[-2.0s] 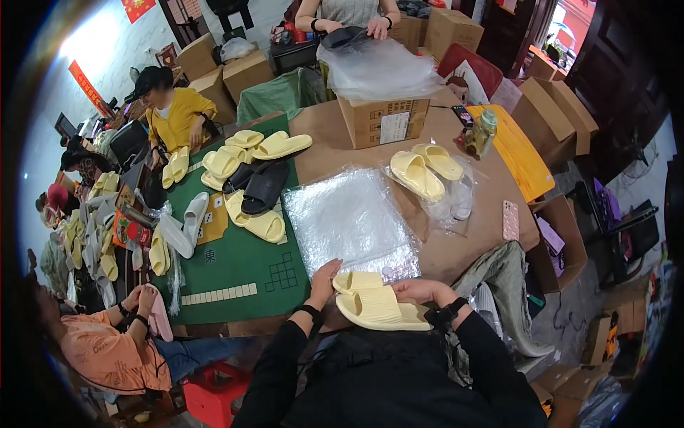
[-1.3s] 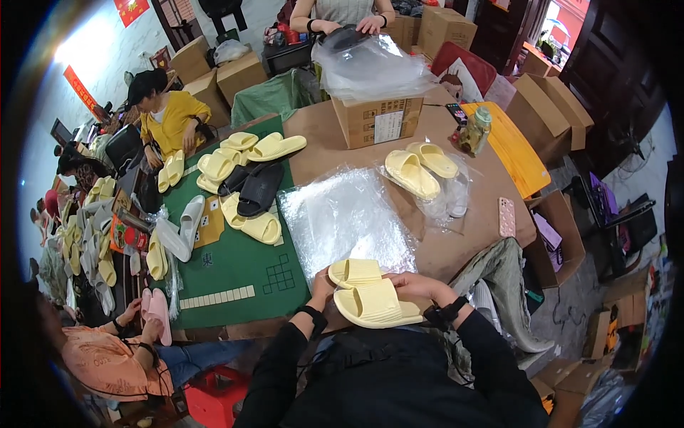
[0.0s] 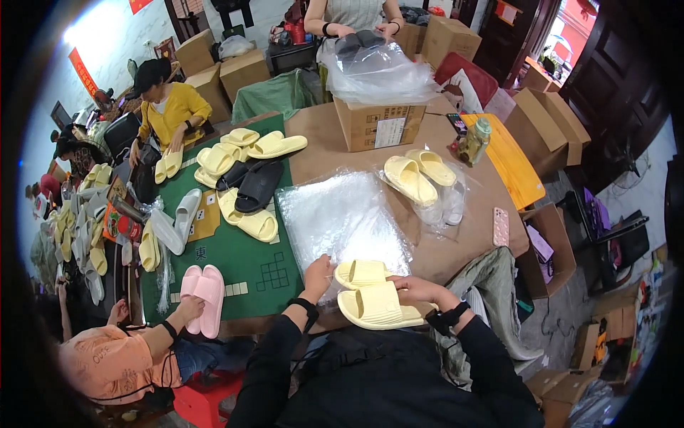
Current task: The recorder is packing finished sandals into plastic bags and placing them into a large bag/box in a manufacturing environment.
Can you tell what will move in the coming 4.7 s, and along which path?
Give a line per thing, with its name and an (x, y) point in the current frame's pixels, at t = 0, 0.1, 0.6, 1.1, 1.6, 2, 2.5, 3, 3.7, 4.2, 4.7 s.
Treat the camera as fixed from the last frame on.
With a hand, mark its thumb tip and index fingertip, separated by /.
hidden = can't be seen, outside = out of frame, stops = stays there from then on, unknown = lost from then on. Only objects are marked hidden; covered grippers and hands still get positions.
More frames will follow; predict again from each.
pair of yellow sandals: (375, 295) (378, 295) (388, 289) (376, 298) (370, 299) (367, 301) (390, 272) (369, 257) (359, 236) (367, 215) (380, 156)
clear plastic bag: (343, 230) (345, 230) (343, 235) (345, 235) (341, 234) (343, 236) (342, 238) (346, 240) (353, 238) (368, 217) (386, 163)
left hand: (335, 264)/(328, 264) (338, 271)/(331, 269) (344, 287)/(345, 274) (343, 292)/(338, 279) (342, 294)/(338, 276) (332, 271)/(328, 259) (346, 273)/(345, 256) (352, 273)/(358, 256) (353, 266)/(358, 255) (329, 284)/(315, 269) (330, 273)/(306, 264)
right hand: (394, 297)/(383, 294) (398, 297)/(387, 294) (410, 295)/(398, 291) (389, 301)/(380, 296) (385, 300)/(375, 295) (382, 299)/(372, 296) (393, 277)/(391, 274) (370, 272)/(372, 269) (361, 292)/(354, 274) (403, 218)/(399, 211) (427, 151)/(424, 134)

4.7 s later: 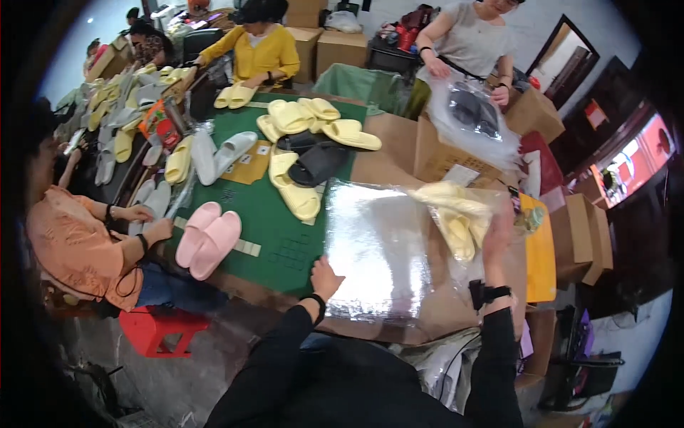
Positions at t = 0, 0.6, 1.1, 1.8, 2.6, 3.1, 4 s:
pair of yellow sandals: (451, 200) (439, 216) (405, 224) (430, 238) (436, 245) stops
stack of clear plastic bags: (376, 251) (387, 257) (340, 256) (334, 259) (339, 259) (347, 254) (349, 253)
clear plastic bag: (457, 211) (444, 226) (411, 231) (435, 242) (440, 248) stops
left hand: (346, 277)/(329, 258) (343, 265)/(341, 262) (290, 264)/(289, 260) (283, 266)/(283, 260) (298, 281)/(300, 273) (290, 277)/(281, 266) (227, 244)/(226, 239)
right hand: (496, 219)/(501, 204) (441, 264)/(442, 261) (433, 276)/(434, 272) (456, 246)/(478, 233) (360, 305)/(378, 299) (339, 303)/(334, 286) (340, 309)/(337, 288)

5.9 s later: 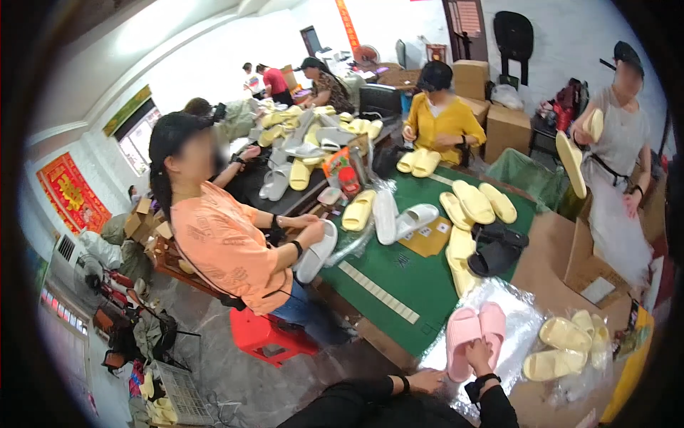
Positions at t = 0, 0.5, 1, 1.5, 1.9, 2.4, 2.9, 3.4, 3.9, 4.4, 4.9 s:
pair of pink sandals: (476, 338) (490, 353) (495, 388) (466, 410) (459, 406) (461, 409) (459, 418) (462, 403) (491, 384) (514, 350) (499, 360)
clear plastic bag: hidden hidden hidden (486, 341) (490, 342) (488, 344) (487, 346) (487, 346) (487, 351) (500, 353) (495, 366)
left hand: (432, 392)/(442, 384) (441, 387)/(455, 378) (449, 375)/(455, 371) (446, 368)/(448, 366) (461, 354)/(462, 352) (456, 368)/(462, 362) (447, 371)/(459, 358) (461, 351)/(466, 348) (467, 372)/(484, 368) (476, 391)/(489, 394) (495, 376)/(505, 373)
right hand: (468, 349)/(474, 347) (490, 370)/(495, 359) (498, 398)/(500, 389) (474, 424)/(470, 415) (462, 419)/(460, 409) (464, 422)/(463, 412) outside/(459, 421) (463, 418)/(463, 407) (477, 397)/(482, 393) (490, 364)/(500, 355) (500, 378)/(509, 368)

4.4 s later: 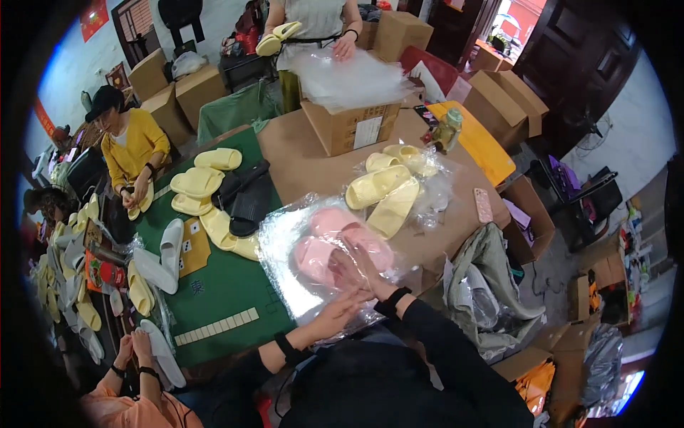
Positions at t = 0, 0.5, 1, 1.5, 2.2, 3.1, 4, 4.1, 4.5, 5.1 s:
pair of pink sandals: (342, 248) (337, 273) (348, 145) (365, 171) stops
clear plastic bag: (335, 262) (341, 279) (364, 135) (382, 173) (375, 173) stops
left hand: (357, 306)/(370, 295) (348, 289)/(353, 276) outside unknown
right hand: (343, 273)/(340, 260) (361, 275)/(356, 263) (392, 124)/(392, 123) (387, 184)/(391, 180) (376, 230)/(388, 207) (354, 277)/(352, 263) (356, 289)/(355, 274) (356, 290)/(354, 275) (358, 289)/(355, 276) (365, 290)/(363, 273)

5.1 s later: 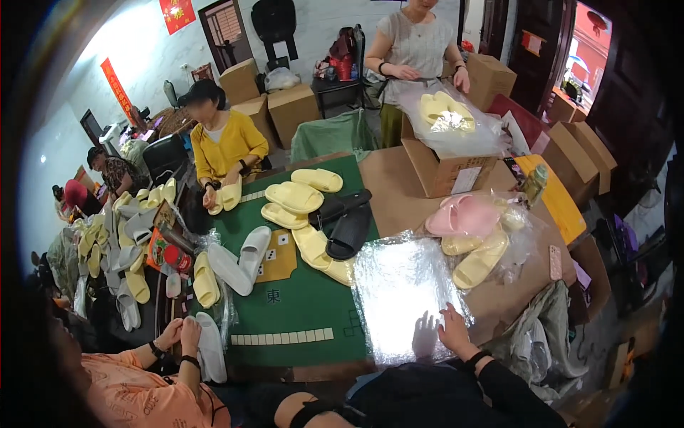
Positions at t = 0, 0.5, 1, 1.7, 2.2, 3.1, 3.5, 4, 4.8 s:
pair of yellow sandals: (322, 256) (322, 256) (322, 256) (316, 257) (311, 265) (371, 313) (392, 304) (431, 312) (427, 285)
left hand: outside outside outside (335, 279)/(317, 263) (311, 276)/(306, 273) (352, 337)/(347, 329) (379, 312)/(376, 302) (395, 321)/(398, 313) (376, 306)/(375, 300)
right hand: (440, 327)/(442, 312) (416, 340)/(411, 322) (410, 345)/(404, 327) (412, 352)/(404, 332) (410, 349)/(403, 330) (395, 343)/(395, 311) (425, 337)/(419, 330) (471, 305)/(467, 294) (445, 300)/(432, 304)

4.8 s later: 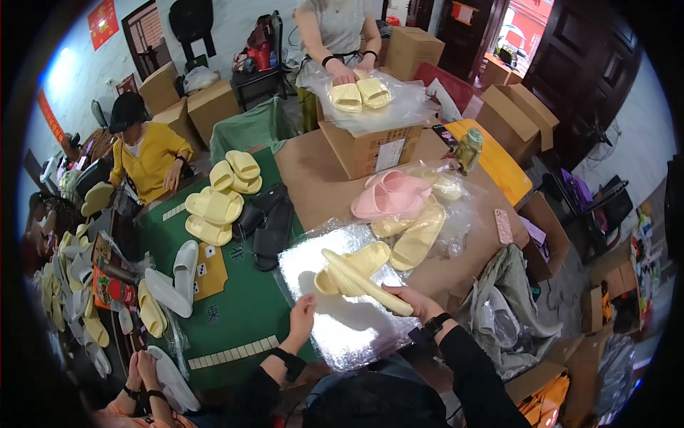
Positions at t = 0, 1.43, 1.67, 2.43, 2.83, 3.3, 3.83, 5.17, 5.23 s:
pair of yellow sandals: (360, 276) (351, 296) (348, 296) (375, 315) (392, 368) (387, 354) (391, 322) (375, 273) (373, 270)
clear plastic bag: hidden hidden hidden (343, 296) (346, 292) (344, 293) (352, 307) (387, 277) (385, 273)
left hand: (314, 305)/(313, 298) (342, 329)/(335, 317) (344, 350)/(340, 334) (347, 356)/(350, 340) (345, 342)/(344, 335) (337, 329)/(337, 326) (362, 330)/(365, 319) outside/(304, 421) outside/(307, 422)
right hand: (383, 288)/(371, 295) (390, 304)/(387, 308) (388, 299)/(387, 295) (387, 318)/(378, 308) (418, 365)/(400, 363) (405, 348)/(394, 348) (395, 332)/(394, 326) (385, 298)/(384, 286) (381, 298)/(383, 284)

